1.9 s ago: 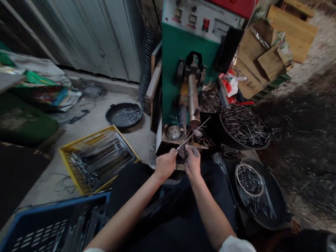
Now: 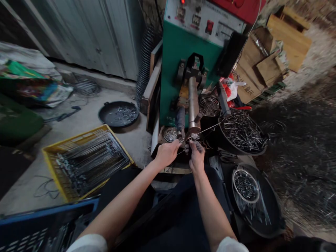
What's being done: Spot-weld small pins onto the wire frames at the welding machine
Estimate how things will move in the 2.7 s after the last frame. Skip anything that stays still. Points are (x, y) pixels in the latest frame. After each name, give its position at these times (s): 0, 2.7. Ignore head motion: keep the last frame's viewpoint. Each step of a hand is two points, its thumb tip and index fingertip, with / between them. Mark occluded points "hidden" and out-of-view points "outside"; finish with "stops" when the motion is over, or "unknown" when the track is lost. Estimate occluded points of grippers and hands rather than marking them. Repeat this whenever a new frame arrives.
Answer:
rectangular wire frame: (200, 133) (135, 186)
left hand: (179, 145)/(177, 146) (132, 188)/(127, 192)
right hand: (191, 140)/(189, 145) (220, 174)/(221, 177)

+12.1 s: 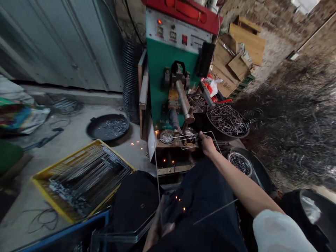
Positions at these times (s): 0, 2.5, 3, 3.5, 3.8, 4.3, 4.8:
rectangular wire frame: (192, 178) (188, 173) (196, 184) (186, 181) (186, 178) (186, 172) (187, 163)
straight metal rod: hidden hidden hidden (207, 186) (193, 189) (192, 177) (192, 168)
small bent wire pin: (189, 142) hidden hidden hidden (180, 146) (182, 142) (183, 134)

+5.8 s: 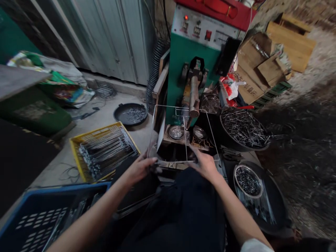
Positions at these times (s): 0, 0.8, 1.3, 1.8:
rectangular wire frame: (183, 133) (181, 110) (181, 109) (183, 118)
straight metal rod: (185, 140) (183, 114) (184, 112) (184, 122)
small bent wire pin: (182, 112) (180, 93) (180, 91) (179, 95)
left hand: (158, 160)/(153, 142) (160, 127)/(158, 117) (161, 127)/(157, 115) (157, 139)/(155, 125)
right hand: (189, 163)/(189, 145) (191, 130)/(194, 120) (192, 130)/(194, 121) (210, 140)/(209, 143)

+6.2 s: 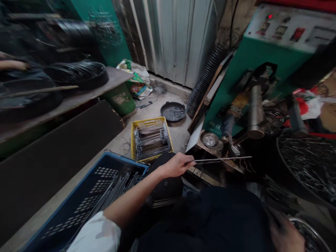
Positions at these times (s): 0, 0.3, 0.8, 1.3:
right hand: (269, 217)/(261, 206) (263, 195)/(259, 192) (237, 158)/(233, 162) (236, 153)/(232, 156)

